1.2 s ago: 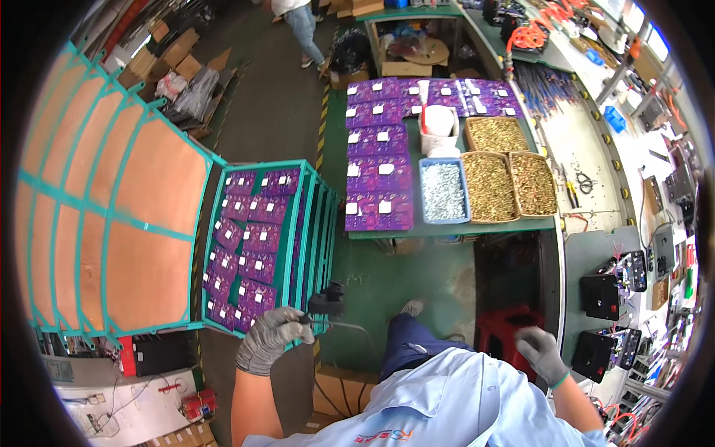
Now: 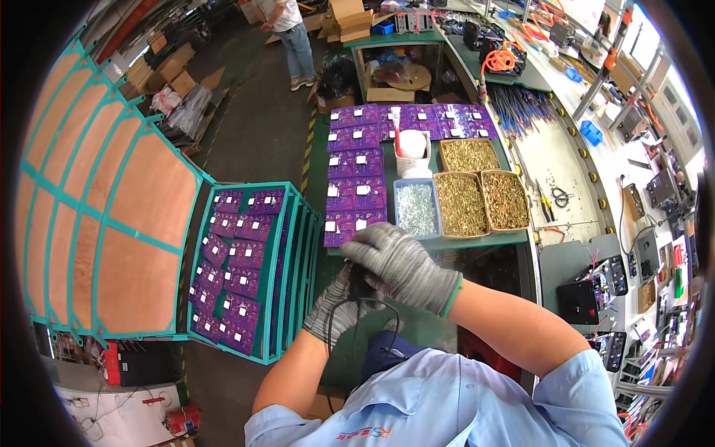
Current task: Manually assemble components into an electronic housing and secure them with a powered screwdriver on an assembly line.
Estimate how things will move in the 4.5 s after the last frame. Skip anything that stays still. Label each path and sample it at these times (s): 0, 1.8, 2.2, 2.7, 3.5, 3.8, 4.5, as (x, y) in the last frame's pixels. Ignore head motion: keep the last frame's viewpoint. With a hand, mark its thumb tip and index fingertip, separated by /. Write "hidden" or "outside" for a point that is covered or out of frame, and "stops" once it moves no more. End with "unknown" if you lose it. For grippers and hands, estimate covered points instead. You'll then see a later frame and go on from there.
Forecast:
black wrist camera with strap and cable: (363, 285) (312, 285) (263, 316) (194, 340) (272, 312) (273, 306) hidden
left hand: (345, 266)/(378, 264) (329, 299)/(315, 276) (268, 322)/(257, 307) (197, 336)/(183, 326) (257, 313)/(255, 289) (405, 284)/(399, 256) (341, 342)/(332, 331)
right hand: (370, 277)/(347, 249) (337, 308)/(337, 302) (350, 311)/(348, 305) (379, 328)/(371, 313) (274, 334)/(263, 283) (268, 322)/(268, 296) (312, 310)/(307, 305)

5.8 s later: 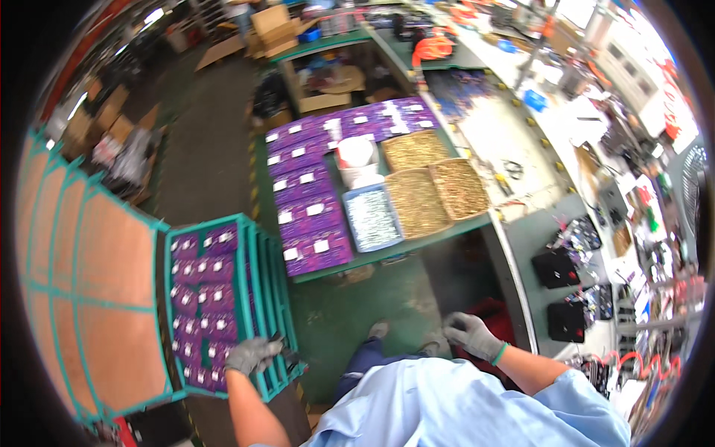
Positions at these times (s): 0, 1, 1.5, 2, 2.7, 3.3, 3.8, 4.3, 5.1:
black wrist camera with strap and cable: hidden hidden (473, 432) (566, 406) (459, 348) (463, 333) (456, 333) (435, 328) (469, 321)
left hand: (282, 346)/(276, 356) (372, 348)/(362, 342) (358, 336)/(351, 327) (345, 333)/(348, 321) (447, 324)/(449, 324) (459, 320)/(460, 316) (457, 323)/(459, 322) (439, 318)/(439, 321) (476, 311)/(480, 304)
right hand: (444, 341)/(443, 335) (356, 438)/(351, 436) (464, 431)/(461, 430) (567, 417)/(558, 400) (462, 367)/(475, 337) (478, 335)/(473, 325) (462, 331)/(466, 326) (444, 342)/(442, 327) (451, 310)/(450, 295)

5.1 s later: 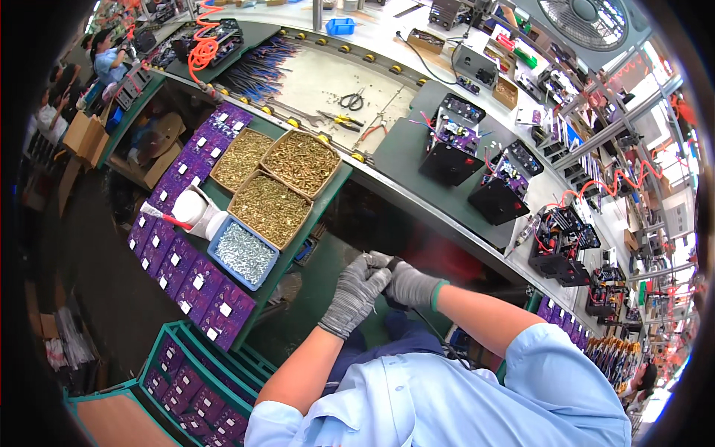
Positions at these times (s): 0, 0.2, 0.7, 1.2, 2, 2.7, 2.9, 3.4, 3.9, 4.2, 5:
black wrist camera with strap and cable: (391, 285) (400, 278) (414, 253) (433, 248) (455, 254) (422, 242) (426, 262) (438, 284) (452, 283) (456, 256) (508, 330)
left hand: (388, 274)/(387, 264) (388, 258)/(388, 249) (421, 254)/(417, 251) (422, 258)/(416, 231) (450, 266)/(454, 263) (442, 252)/(430, 244) (437, 267)/(430, 262) (457, 259)/(453, 256) (480, 270)/(476, 260) (452, 250)/(449, 256) (314, 357)/(306, 356)
right hand: (368, 284)/(356, 273) (368, 256)/(364, 236) (388, 201)/(388, 193) (389, 140)/(387, 131) (423, 154)/(423, 145) (382, 201)/(385, 200) (384, 223)/(387, 218) (405, 244)/(410, 239) (420, 199)/(418, 195) (413, 161)/(408, 155) (459, 250)/(454, 246)

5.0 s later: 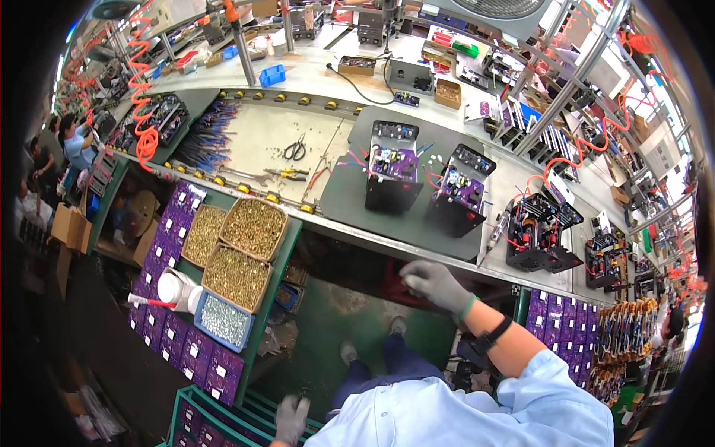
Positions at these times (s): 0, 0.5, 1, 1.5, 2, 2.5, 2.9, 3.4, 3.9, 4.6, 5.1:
black wrist camera with strap and cable: hidden hidden (299, 377) (312, 282) (330, 306) (343, 337) (283, 323) (316, 352) (280, 332) (267, 322) (311, 305)
black wrist camera with strap and cable: (480, 346) (498, 344) (492, 322) (482, 290) (443, 286) (456, 294) (439, 292) (439, 301) (442, 305) (428, 284) (434, 289)
left hand: (307, 403)/(301, 403) (347, 439)/(349, 444) (285, 390)/(295, 396) (306, 287)/(308, 300) (324, 314)/(322, 308) (251, 303)/(259, 303) (253, 284)/(269, 285) (261, 290)/(274, 292) (255, 283)/(262, 287) (284, 339)/(297, 352) (265, 350)/(272, 358)
right hand: (408, 281)/(404, 278) (446, 292)/(440, 289) (486, 295)/(483, 294) (374, 306)/(356, 271) (331, 312)/(311, 291) (356, 341)/(332, 331) (314, 337)/(292, 325) (328, 359)/(317, 358) (362, 363)/(342, 348) (316, 312)/(297, 296) (319, 328)/(297, 303)

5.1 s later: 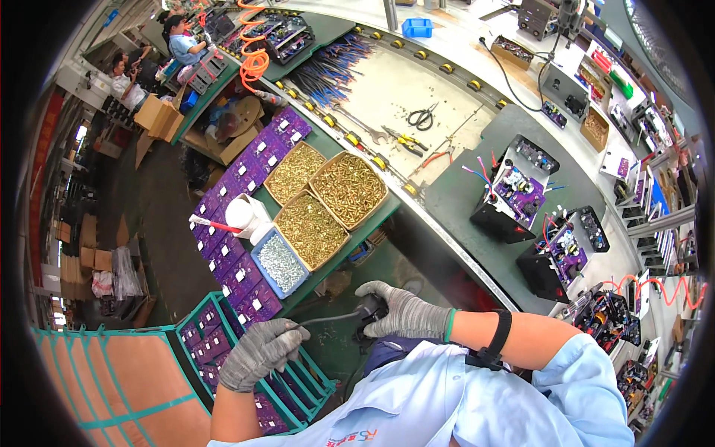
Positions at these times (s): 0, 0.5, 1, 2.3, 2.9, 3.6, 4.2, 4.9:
black wrist camera with strap and cable: (371, 311) (369, 295) (373, 300) (358, 303) (387, 317) (377, 319) (367, 324) (368, 338)
black wrist camera with strap and cable: (486, 358) (475, 356) (507, 350) (511, 361) (516, 361) (507, 363) (492, 354) (499, 358)
left hand: (304, 339)/(308, 342) (384, 341)/(369, 328) (369, 323)/(372, 313) (356, 323)/(356, 318) (380, 328)/(384, 326) (372, 328)/(368, 327) (368, 337)/(363, 333) (371, 345)/(363, 344)
right hand: (366, 333)/(359, 296) (363, 313)/(374, 276) (403, 315)/(396, 276) (410, 325)/(405, 319) (415, 320)/(409, 315) (411, 319)/(414, 313) (385, 299)/(392, 295) (396, 301)/(404, 299)

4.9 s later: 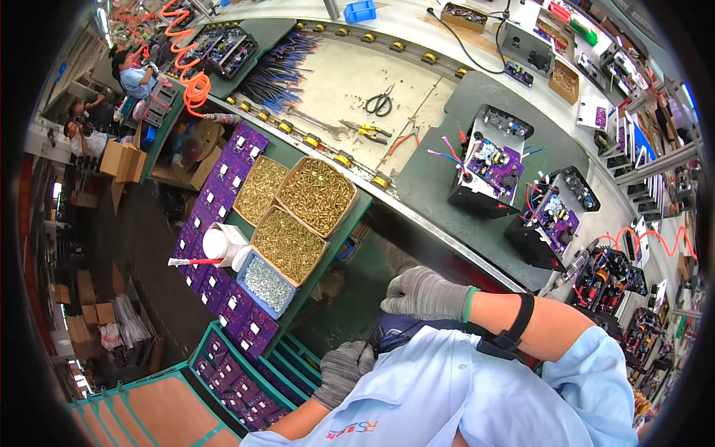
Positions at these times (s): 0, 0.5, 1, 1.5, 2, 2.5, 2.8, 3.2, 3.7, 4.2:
black wrist camera with strap and cable: (366, 344) (341, 389) (356, 383) (289, 371) (333, 353) (353, 381) (350, 386) (351, 389) (331, 339) (355, 310)
black wrist camera with strap and cable: (500, 345) (490, 341) (511, 347) (584, 372) (542, 354) (454, 343) (457, 339) (459, 354) (463, 334) (477, 328)
left hand: (371, 351)/(364, 350) (345, 397)/(336, 395) (359, 368)/(361, 370) (303, 382)/(289, 368) (349, 358)/(330, 338) (332, 389)/(314, 387) (368, 411)/(368, 414) (371, 404)/(367, 410) (340, 348)/(348, 361) (357, 318)/(352, 328)
right hand: (384, 307)/(393, 301) (378, 314)/(383, 307) (412, 319)/(398, 314) (501, 310)/(497, 293) (433, 337)/(415, 313) (370, 373)/(366, 368) (361, 359)/(361, 352) (342, 375)/(346, 366) (359, 331)/(347, 325) (359, 331)/(331, 302)

